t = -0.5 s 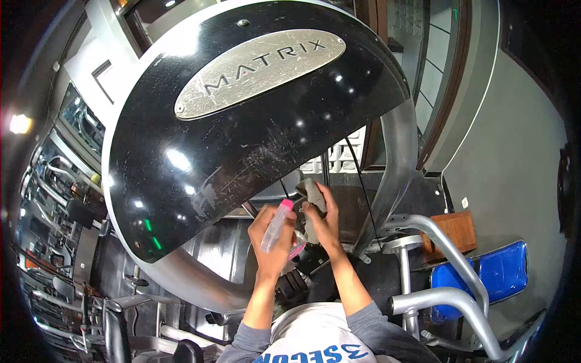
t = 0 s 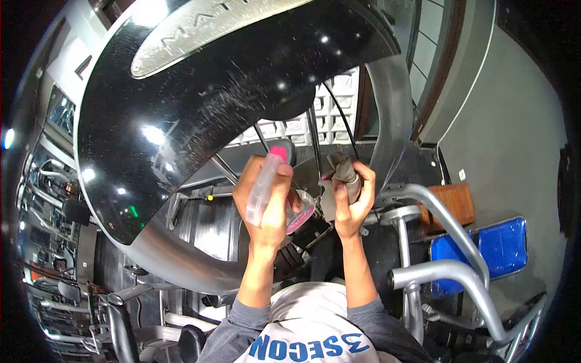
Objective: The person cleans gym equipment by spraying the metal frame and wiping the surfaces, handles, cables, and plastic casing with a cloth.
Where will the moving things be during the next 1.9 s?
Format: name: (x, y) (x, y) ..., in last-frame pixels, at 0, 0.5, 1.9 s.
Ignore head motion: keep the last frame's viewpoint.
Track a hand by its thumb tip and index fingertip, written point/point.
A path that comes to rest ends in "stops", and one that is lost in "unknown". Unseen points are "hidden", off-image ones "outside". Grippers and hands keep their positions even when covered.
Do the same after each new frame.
clear spray bottle with pink nozzle: (278, 193) (265, 188) (254, 183)
grey cleaning cloth: (344, 178) (337, 191) (324, 122)
left hand: (286, 170)/(286, 176) (282, 179)/(279, 175) (255, 163)/(263, 163)
right hand: (338, 185)/(349, 164) (330, 198)/(345, 181) (311, 110)/(322, 94)

